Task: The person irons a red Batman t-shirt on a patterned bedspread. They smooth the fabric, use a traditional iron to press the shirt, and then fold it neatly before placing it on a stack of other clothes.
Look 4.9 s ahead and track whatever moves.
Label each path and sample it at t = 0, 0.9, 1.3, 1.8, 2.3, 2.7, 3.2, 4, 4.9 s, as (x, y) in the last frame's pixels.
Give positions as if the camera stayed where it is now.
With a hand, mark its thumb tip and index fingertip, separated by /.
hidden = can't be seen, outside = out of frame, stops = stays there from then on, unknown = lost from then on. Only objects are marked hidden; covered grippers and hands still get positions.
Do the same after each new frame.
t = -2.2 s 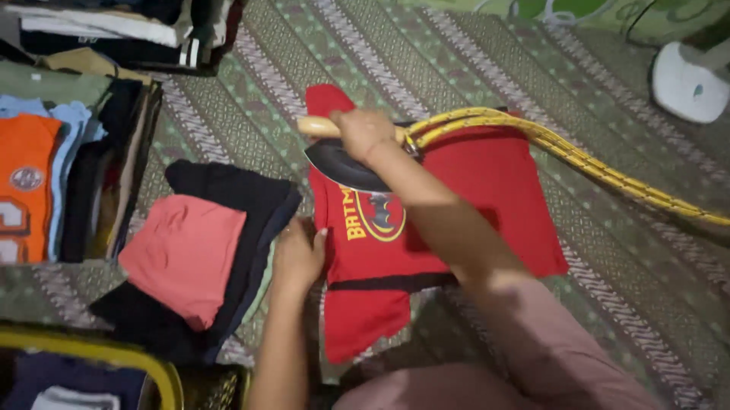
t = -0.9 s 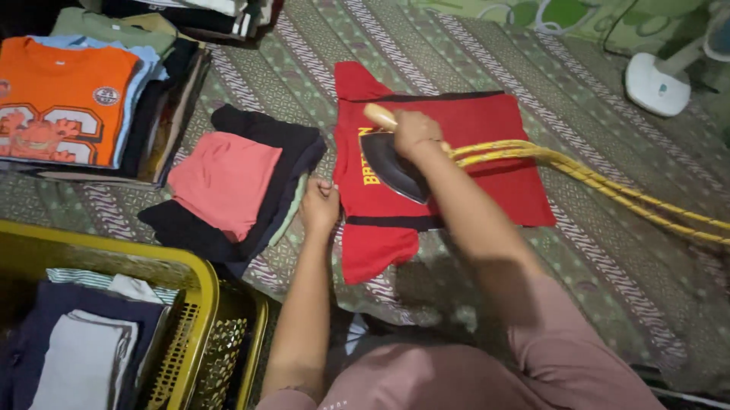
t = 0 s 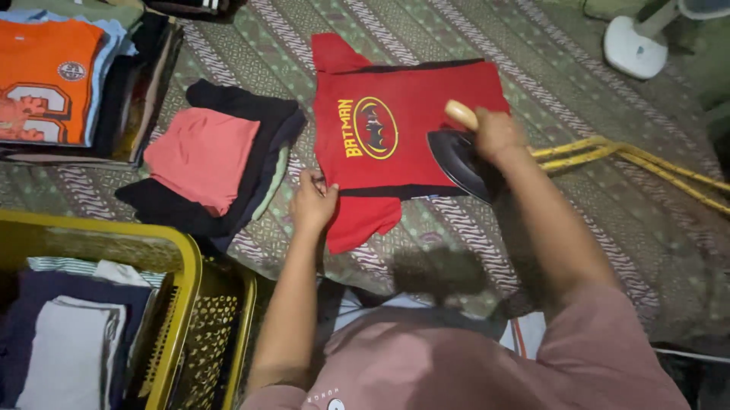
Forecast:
black iron with wooden handle: (465, 155) (364, 168) (429, 169) (503, 170) (490, 105) (485, 92) (466, 162) (440, 116) (407, 189)
left hand: (334, 188)/(319, 180) (331, 206)/(319, 211) (331, 210)/(322, 213) (331, 183)/(314, 188) (333, 173)/(321, 169) (331, 177)/(323, 178) (326, 166)/(319, 170) (327, 167)/(321, 166) (297, 171)/(297, 167)
right hand: (482, 128)/(477, 124) (367, 141)/(362, 143) (436, 146)/(428, 144) (528, 147)/(520, 142) (504, 66)/(508, 61) (501, 54)/(499, 53) (480, 138)/(475, 133) (446, 90)/(440, 81) (417, 164)/(404, 161)

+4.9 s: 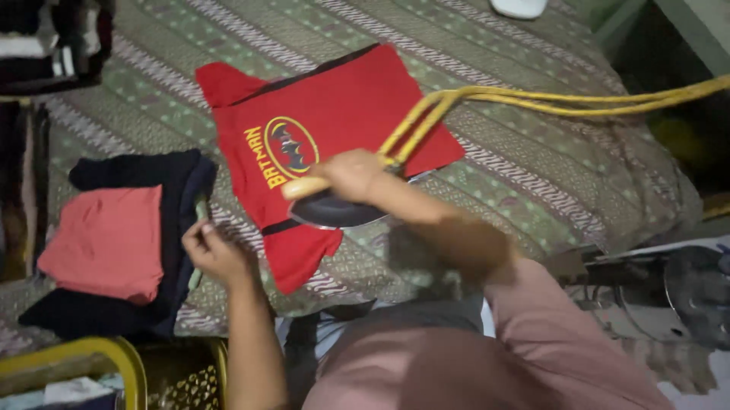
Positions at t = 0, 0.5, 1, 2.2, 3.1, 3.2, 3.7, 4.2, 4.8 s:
black iron with wooden handle: (340, 202) (393, 178) (406, 101) (359, 116) (390, 103) (412, 96) (412, 96) (412, 96) (389, 106)
red Batman t-shirt: (331, 139) (331, 139) (331, 152) (325, 149) (325, 148) (320, 141) (338, 144) (322, 121) (323, 131)
left hand: (209, 228)/(209, 223) (224, 220)/(220, 218) (246, 142)/(220, 139) (239, 72)/(222, 71) (221, 73)/(221, 70) (216, 58)/(213, 41) (219, 85)/(213, 93) (202, 53)/(194, 49) (200, 95)/(191, 95)
right hand: (331, 182)/(318, 181) (388, 152)/(386, 152) (402, 64)/(396, 60) (339, 63)/(339, 65) (364, 60)/(354, 28) (325, 63)/(309, 38) (260, 67)/(268, 68) (253, 50)/(252, 35) (379, 76)/(381, 62)

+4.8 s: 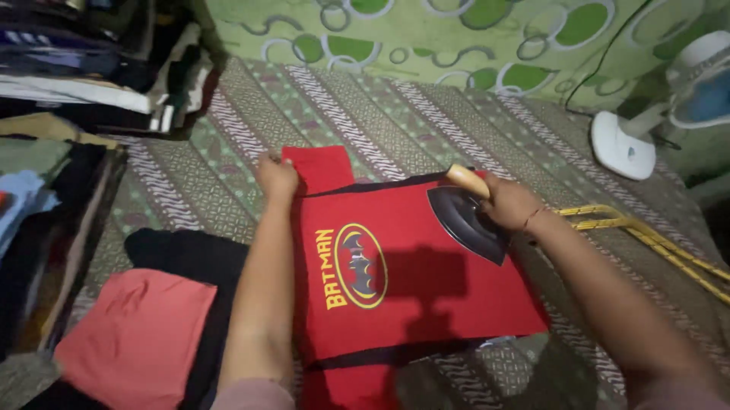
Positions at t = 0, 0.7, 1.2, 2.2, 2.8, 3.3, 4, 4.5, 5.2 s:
black iron with wooden handle: (473, 216) (356, 171) (340, 155) (452, 221) (429, 330) (449, 309) (627, 276) stops
red Batman t-shirt: (408, 271) (408, 271) (408, 271) (408, 271) (408, 271) (406, 255) (408, 251) (404, 239) (403, 199)
left hand: (288, 163)/(279, 161) (309, 208)/(298, 208) (302, 212)/(292, 209) (303, 215)/(294, 209) (290, 224)/(283, 216) (291, 291)/(277, 280) (303, 219)/(285, 205) (299, 176)/(295, 178) (326, 219)/(302, 199)
right hand: (483, 206)/(489, 190) (360, 144)/(353, 139) (342, 129)/(331, 122) (470, 212)/(468, 193) (443, 329)/(434, 319) (466, 307)/(462, 298) (552, 214)/(558, 206) (489, 153)/(493, 152) (463, 199)/(469, 177)

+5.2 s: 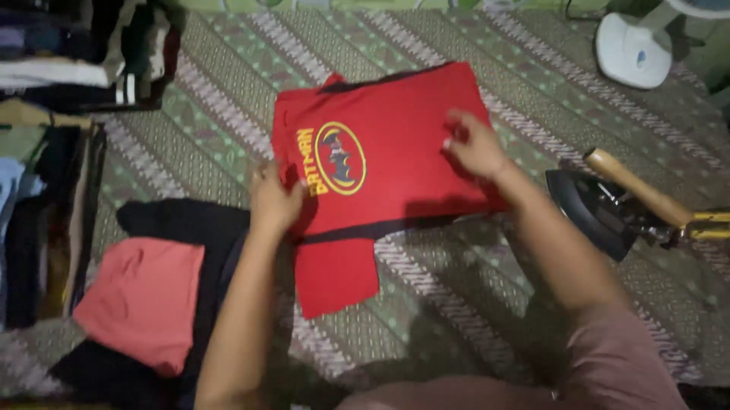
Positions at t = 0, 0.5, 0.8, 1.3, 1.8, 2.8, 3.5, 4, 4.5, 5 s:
black iron with wooden handle: (605, 208) (605, 208) (605, 208) (600, 202) (561, 253) (343, 268) (331, 310) (391, 355) (570, 266) (646, 255)
left hand: (304, 183)/(279, 166) (303, 272)/(293, 271) (312, 279)/(297, 265) (301, 248)/(292, 250) (302, 246)/(290, 254) (308, 305)/(288, 294) (269, 321)/(248, 319) (275, 330)/(255, 328) (317, 331)/(315, 318) (321, 318)/(318, 314)
right hand: (442, 146)/(446, 122) (366, 266)/(374, 258) (379, 274)/(378, 261) (586, 177)/(615, 155) (569, 244)/(574, 224) (335, 228)/(333, 215) (309, 262)/(302, 253) (369, 291)/(356, 283) (568, 235)/(568, 216) (527, 217)/(534, 201)

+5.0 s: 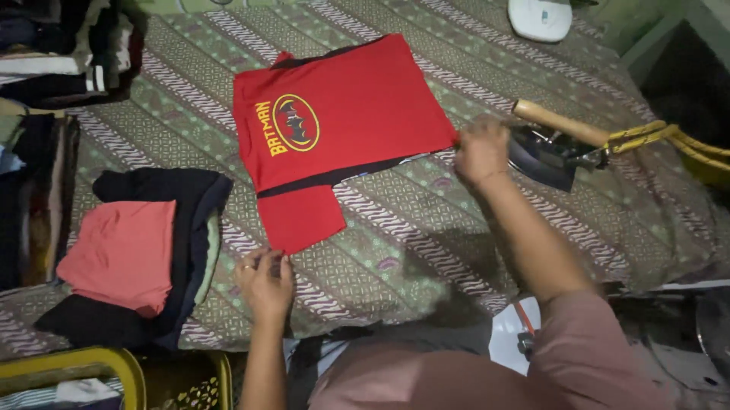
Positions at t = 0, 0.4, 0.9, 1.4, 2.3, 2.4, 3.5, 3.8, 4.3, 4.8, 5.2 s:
black iron with wooden handle: (547, 148) (547, 148) (547, 148) (547, 148) (547, 148) (547, 148) (547, 148) (547, 148) (547, 148) (547, 148) (531, 134)
red Batman t-shirt: (338, 117) (339, 121) (364, 166) stops
left hand: (286, 259)/(282, 255) (279, 260)/(276, 257) (264, 336)/(267, 333) (228, 153)/(223, 145) (274, 241)/(270, 242) (277, 245)/(272, 244) (317, 242)/(291, 226) (397, 254)/(381, 219) (403, 252)/(383, 213) (407, 241)/(395, 207) (394, 247)/(374, 214)
right hand: (461, 154)/(464, 138) (457, 144)/(453, 139) (503, 204)/(500, 199) (482, 158)/(483, 153) (472, 177)/(481, 156) (471, 176)/(475, 158) (468, 180)/(478, 157) (433, 206)/(450, 172) (426, 209)/(433, 172) (441, 205)/(444, 177) (520, 120)/(541, 89)

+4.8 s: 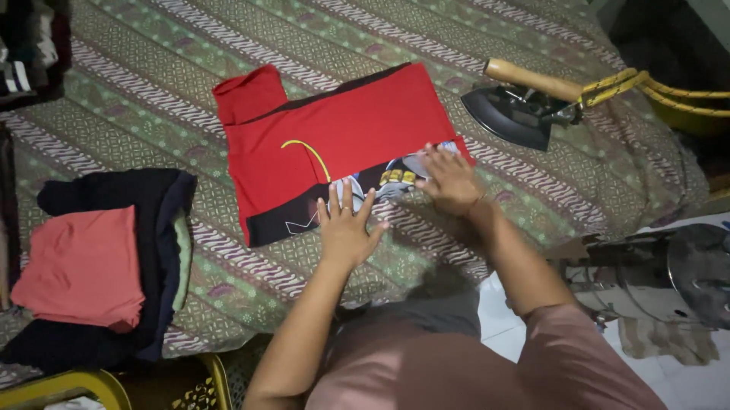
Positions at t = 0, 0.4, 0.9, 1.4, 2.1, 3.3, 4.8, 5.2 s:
black iron with wooden handle: (516, 108) (507, 104) (512, 141) (437, 172) (434, 168) (284, 214) (330, 144) (385, 125)
left hand: (387, 226)/(372, 192) (374, 235)/(351, 201) (256, 245)/(240, 246) (244, 248)/(239, 253) (240, 248)/(238, 249) (191, 276)/(186, 271) (232, 226)/(214, 220) (227, 152)/(218, 159)
right hand: (419, 184)/(420, 155) (495, 89)/(515, 54) (516, 113)/(522, 104) (440, 164)/(433, 142) (443, 150)/(433, 126) (271, 199)/(259, 189) (314, 125)/(305, 120) (384, 105)/(377, 100)

